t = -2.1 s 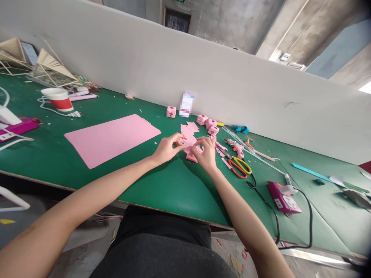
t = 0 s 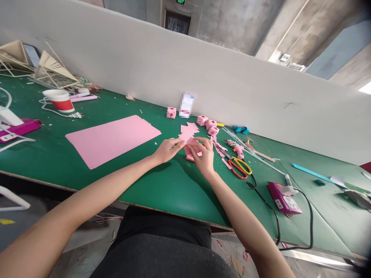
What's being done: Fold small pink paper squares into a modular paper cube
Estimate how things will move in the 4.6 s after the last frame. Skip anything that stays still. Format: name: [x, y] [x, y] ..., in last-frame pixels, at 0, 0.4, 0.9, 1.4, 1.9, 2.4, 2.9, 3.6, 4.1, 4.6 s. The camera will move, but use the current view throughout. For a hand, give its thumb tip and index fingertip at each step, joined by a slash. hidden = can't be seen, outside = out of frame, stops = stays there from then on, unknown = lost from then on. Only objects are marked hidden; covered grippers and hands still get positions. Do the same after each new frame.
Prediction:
left hand: [186, 141]/[185, 149] [188, 143]/[187, 143] [186, 142]/[182, 140] [184, 144]/[183, 137] [185, 144]/[184, 137] [185, 147]/[185, 139] [186, 149]/[186, 138] [190, 147]/[185, 144] [187, 144]/[183, 136] [184, 143]/[182, 135]
right hand: [191, 145]/[188, 145] [189, 147]/[186, 145] [190, 146]/[193, 140] [191, 143]/[192, 146] [191, 144]/[190, 147] [185, 148]/[187, 146] stops

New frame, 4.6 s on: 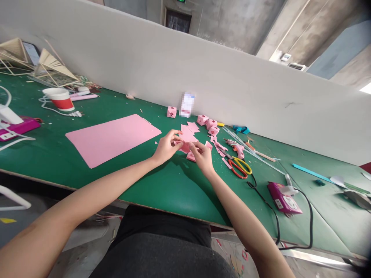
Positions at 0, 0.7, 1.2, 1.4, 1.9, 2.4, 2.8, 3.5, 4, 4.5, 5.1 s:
left hand: [184, 143]/[182, 135] [185, 145]/[185, 138] [186, 146]/[187, 139] [187, 149]/[188, 141] [186, 140]/[184, 137] [187, 147]/[186, 140] [182, 144]/[182, 137] [187, 148]/[187, 138] [189, 152]/[188, 140] [189, 152]/[188, 137] [187, 150]/[190, 141]
right hand: [190, 143]/[185, 145] [185, 146]/[187, 149] [185, 149]/[185, 152] [186, 151]/[184, 152] [188, 147]/[188, 152] [185, 149]/[185, 152] [182, 154]/[183, 148] [186, 147]/[188, 148] [188, 148]/[187, 145] [192, 149]/[189, 147] [189, 150]/[187, 148]

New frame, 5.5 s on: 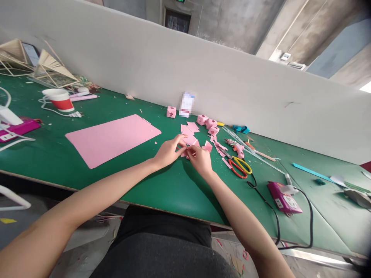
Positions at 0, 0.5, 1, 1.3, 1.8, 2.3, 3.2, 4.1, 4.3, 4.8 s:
small pink paper square: [186, 151] [186, 150] [185, 145] [186, 150] [188, 144] [186, 146] [186, 151] [186, 150] [183, 147] [186, 150]
left hand: [187, 149]/[188, 138] [185, 147]/[187, 137] [181, 141]/[181, 133] [184, 147]/[187, 138] [176, 140]/[179, 132] [182, 144]/[185, 135] [185, 148]/[188, 139] [185, 148]/[188, 138] [184, 144]/[185, 136] [185, 147]/[188, 138]
right hand: [188, 150]/[185, 150] [188, 147]/[188, 150] [193, 145]/[193, 145] [188, 148]/[187, 151] [192, 146]/[193, 150] [185, 148]/[187, 148] [187, 149]/[187, 150] [189, 149]/[190, 152] [195, 147]/[196, 149] [188, 148]/[188, 151]

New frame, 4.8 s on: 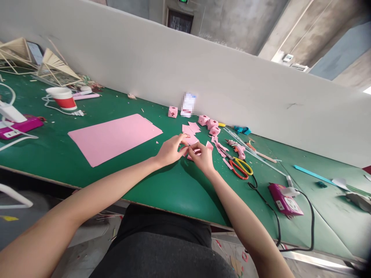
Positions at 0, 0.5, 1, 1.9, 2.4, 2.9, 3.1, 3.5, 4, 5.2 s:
left hand: [186, 147]/[189, 138] [179, 142]/[184, 133] [186, 146]/[188, 137] [183, 145]/[188, 135] [183, 141]/[184, 131] [186, 148]/[187, 138] [186, 147]/[188, 137] [186, 146]/[189, 138] [186, 143]/[185, 135] [183, 152]/[185, 144]
right hand: [189, 148]/[189, 151] [192, 147]/[194, 151] [190, 147]/[191, 149] [186, 147]/[188, 152] [194, 143]/[195, 149] [188, 146]/[189, 148] [188, 147]/[189, 149] [188, 148]/[188, 151] [193, 141]/[188, 148] [207, 144]/[210, 154]

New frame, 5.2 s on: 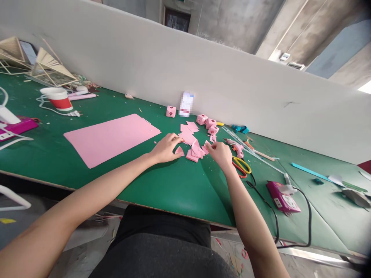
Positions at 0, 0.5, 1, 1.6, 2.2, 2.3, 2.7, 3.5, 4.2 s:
small pink paper square: [180, 151] [176, 145] [176, 145] [176, 145] [183, 143] [183, 143] [181, 148] [181, 153] [182, 150]
folded pink paper module: [197, 149] [197, 148] [198, 147] [197, 145] [188, 147] stops
left hand: [182, 152]/[184, 143] [173, 143]/[179, 139] [174, 140]/[179, 137] [178, 140]/[181, 139] [185, 145]/[183, 135] [185, 146]/[184, 135] [185, 141]/[182, 135] [187, 144]/[184, 138] [186, 144]/[185, 139]
right hand: [206, 144]/[209, 153] [195, 152]/[202, 151] [196, 154]/[201, 146] [194, 151]/[197, 141] [185, 152]/[187, 141] [185, 153]/[187, 141] [183, 156]/[183, 141] [185, 148]/[188, 149] [188, 147]/[191, 148]

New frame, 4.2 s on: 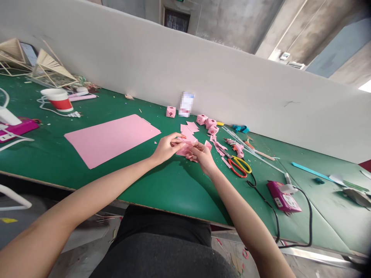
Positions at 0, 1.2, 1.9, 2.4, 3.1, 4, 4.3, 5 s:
small pink paper square: [182, 150] [186, 149] [186, 150] [186, 147] [185, 144] stops
folded pink paper module: [189, 149] [191, 150] [191, 150] [192, 147] [191, 144] [191, 142] [191, 144] [192, 141]
left hand: [186, 144]/[185, 139] [184, 147]/[186, 143] [183, 148]/[185, 142] [185, 145]/[186, 140] [186, 145]/[182, 140] [182, 142]/[179, 135] stops
right hand: [188, 147]/[191, 148] [194, 152]/[191, 144] [192, 142]/[192, 147] [195, 140]/[195, 147] [196, 140]/[195, 145] [196, 139]/[197, 145] [195, 140]/[197, 145] [196, 143]/[200, 139]

